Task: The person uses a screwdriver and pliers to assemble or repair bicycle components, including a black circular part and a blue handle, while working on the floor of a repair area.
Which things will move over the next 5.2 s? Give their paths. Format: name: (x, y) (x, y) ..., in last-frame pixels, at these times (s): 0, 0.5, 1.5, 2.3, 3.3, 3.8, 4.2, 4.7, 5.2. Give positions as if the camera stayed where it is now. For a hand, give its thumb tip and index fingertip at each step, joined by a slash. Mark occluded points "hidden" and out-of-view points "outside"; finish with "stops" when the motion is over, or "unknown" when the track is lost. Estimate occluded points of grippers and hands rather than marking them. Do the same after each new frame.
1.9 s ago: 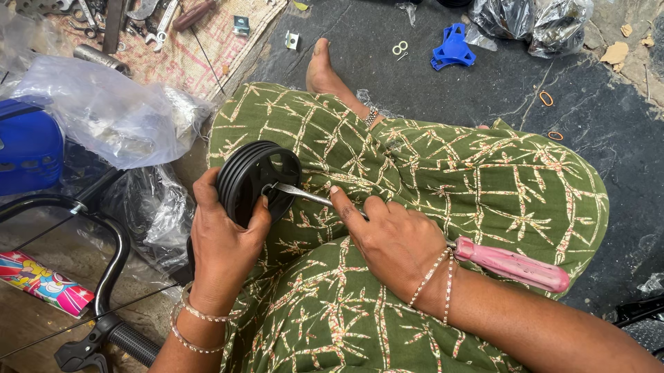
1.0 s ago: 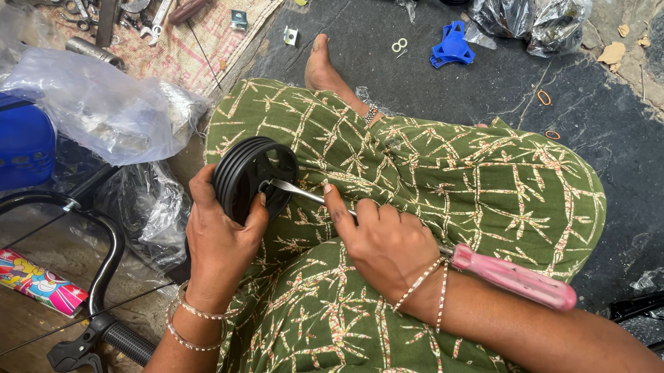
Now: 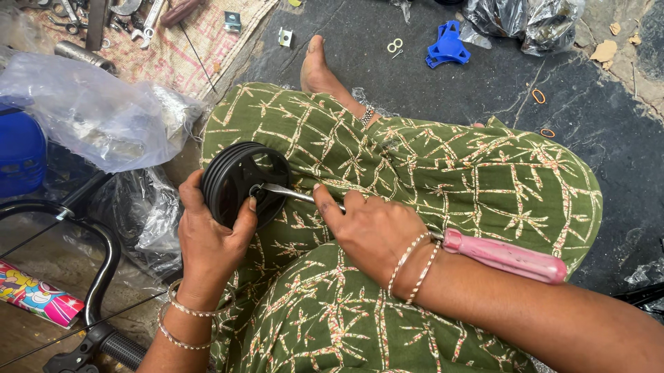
black training wheel with bracket: (247, 185) (248, 186) (252, 189) (253, 188) (256, 191) (254, 194) (256, 195) stops
long pink-handled screwdriver: (431, 235) (416, 194) (419, 201) (411, 221) (412, 223) (421, 233) (423, 237) (430, 238) (431, 241)
left hand: (251, 201)/(205, 171) (252, 201)/(205, 173) (256, 207)/(214, 183) (260, 202)/(212, 178) (262, 208)/(216, 187) (260, 209)/(217, 188) (263, 209)/(218, 190) (270, 212)/(224, 199) (272, 215)/(228, 200)
right hand: (350, 221)/(321, 188) (324, 209)/(299, 171) (276, 235)/(307, 193) (277, 232)/(312, 203) (292, 206)/(308, 206) (301, 214)/(312, 209) (294, 211)/(297, 200) (296, 211)/(301, 204) (298, 209)/(302, 206)

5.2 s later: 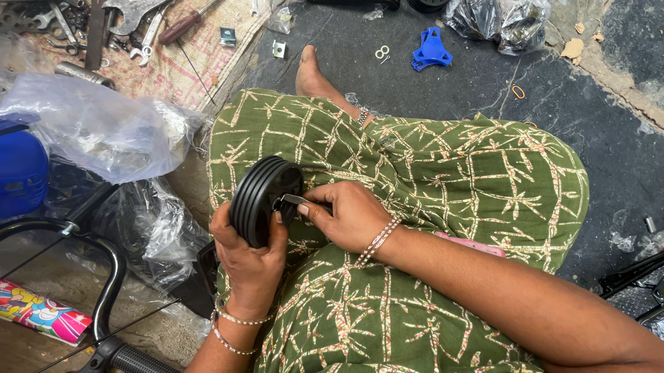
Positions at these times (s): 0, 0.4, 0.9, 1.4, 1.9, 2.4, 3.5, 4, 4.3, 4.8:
black training wheel with bracket: (267, 200) (271, 199) (273, 193) (274, 193) (189, 176) (252, 208) (265, 175) (263, 173) (278, 174) (317, 177)
long pink-handled screwdriver: (434, 234) (421, 208) (432, 210) (434, 207) (424, 170) (354, 140) outside stops
left hand: (279, 217)/(237, 203) (280, 220)/(241, 202) (282, 214)/(244, 201) (283, 219)/(243, 202) (205, 191)/(136, 178) (246, 216)/(217, 182) (260, 180)/(235, 151) (264, 181)/(243, 140) outside outside
right hand: (304, 210)/(307, 208) (269, 240)/(313, 201) (258, 240)/(309, 197) (258, 238)/(311, 202) (341, 193)/(334, 182) (360, 183)/(345, 160) (212, 107)/(178, 74) (254, 192)/(242, 133) (288, 193)/(277, 143) (363, 179)/(363, 163)

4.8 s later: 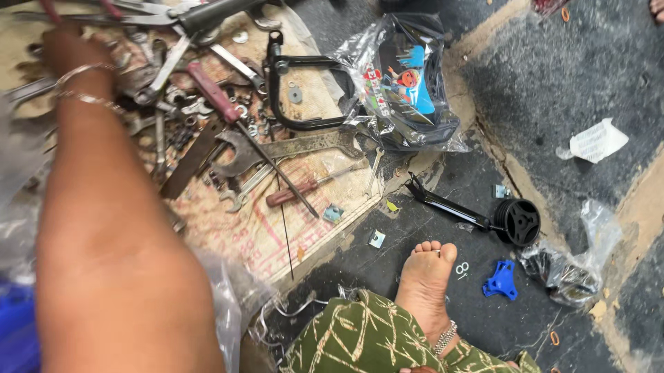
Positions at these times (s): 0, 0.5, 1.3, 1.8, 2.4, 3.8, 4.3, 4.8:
pink-handled pliers: (109, 17) (106, 19) (247, 246) outside outside outside outside outside
left hand: (86, 41)/(76, 27) (64, 48)/(58, 45) (262, 319)/(262, 293) outside outside outside outside outside
right hand: outside/(399, 361) outside/(389, 368) outside outside outside outside outside outside

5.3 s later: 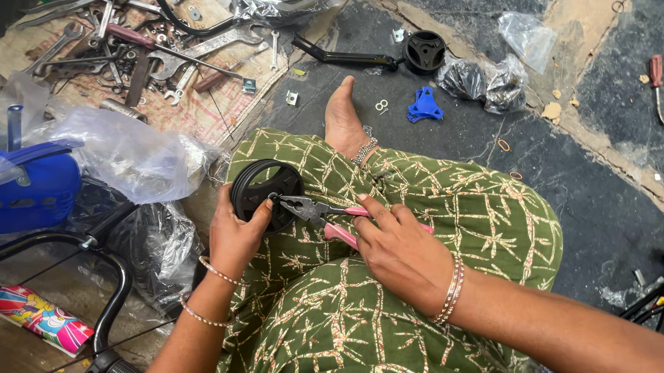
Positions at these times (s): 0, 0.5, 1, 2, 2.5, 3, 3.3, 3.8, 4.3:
black training wheel with bracket: (268, 195) (270, 190) (268, 193) (253, 198) (250, 201) stops
pink-handled pliers: (337, 220) (334, 214) (347, 215) (341, 249) (324, 245) stops
left hand: (270, 204)/(243, 186) (274, 200)/(247, 187) (271, 204)/(248, 185) (258, 213)/(247, 204) (260, 214)/(240, 203) (265, 215)/(246, 212) (268, 215)/(247, 213) (263, 214)/(242, 211) (264, 216)/(248, 213)
right hand: (370, 250)/(369, 235) (359, 263)/(366, 238) (380, 257)/(380, 234) (364, 273)/(348, 270) (352, 271)/(333, 268) (339, 272)/(323, 268) (343, 259)/(322, 261) (354, 268)/(328, 269) (344, 270)/(322, 266)

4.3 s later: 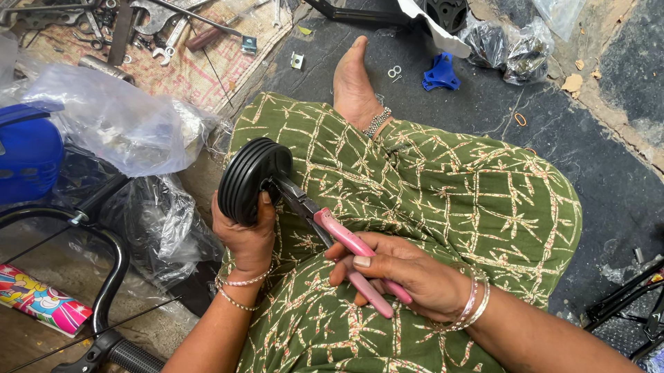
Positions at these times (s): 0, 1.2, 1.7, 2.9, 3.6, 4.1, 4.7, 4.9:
pink-handled pliers: (332, 233) (355, 202) (339, 202) (337, 217) (345, 222) (342, 217) (335, 220) (333, 217)
left hand: (267, 194)/(248, 190) (262, 191)/(240, 179) (267, 189)/(247, 178) (268, 192)/(249, 179) (269, 190)/(247, 175) (276, 191)/(248, 181) (277, 190)/(251, 178) (276, 187)/(256, 180)
right hand: (358, 260)/(332, 253) (387, 263)/(381, 234) (383, 239)/(372, 206) (371, 268)/(374, 251) (379, 272)/(365, 256) (375, 263)/(359, 251) (363, 272)/(353, 257) (358, 282)/(355, 256)

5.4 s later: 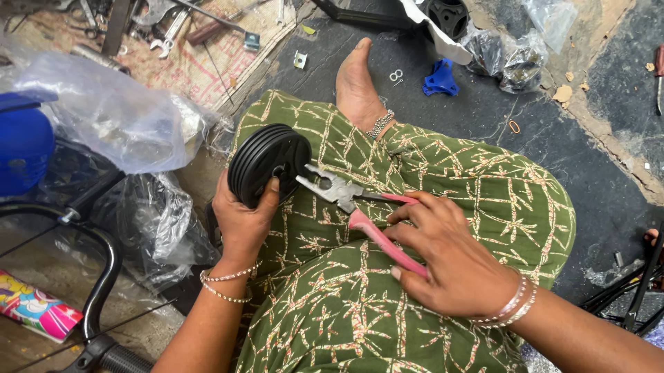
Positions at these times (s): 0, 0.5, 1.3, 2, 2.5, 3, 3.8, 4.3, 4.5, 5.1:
pink-handled pliers: (365, 207) (351, 205) (353, 210) (344, 218) (350, 206) (348, 206) (359, 209) (344, 212) (341, 212) (333, 216)
left hand: (277, 179)/(258, 168) (261, 189)/(261, 170) (264, 192)/(259, 169) (259, 185)/(255, 163) (266, 189)/(258, 172) (272, 190)/(257, 169) (280, 189)/(260, 168) (278, 184)/(251, 159) stops
right hand: (397, 276)/(385, 236) (382, 277)/(367, 233) (387, 273)/(369, 241) (371, 279)/(352, 248) (372, 273)/(355, 234) (372, 263)/(351, 229) (386, 271)/(364, 236) (372, 265)/(356, 237) (368, 263)/(349, 239) (358, 272)/(350, 246)

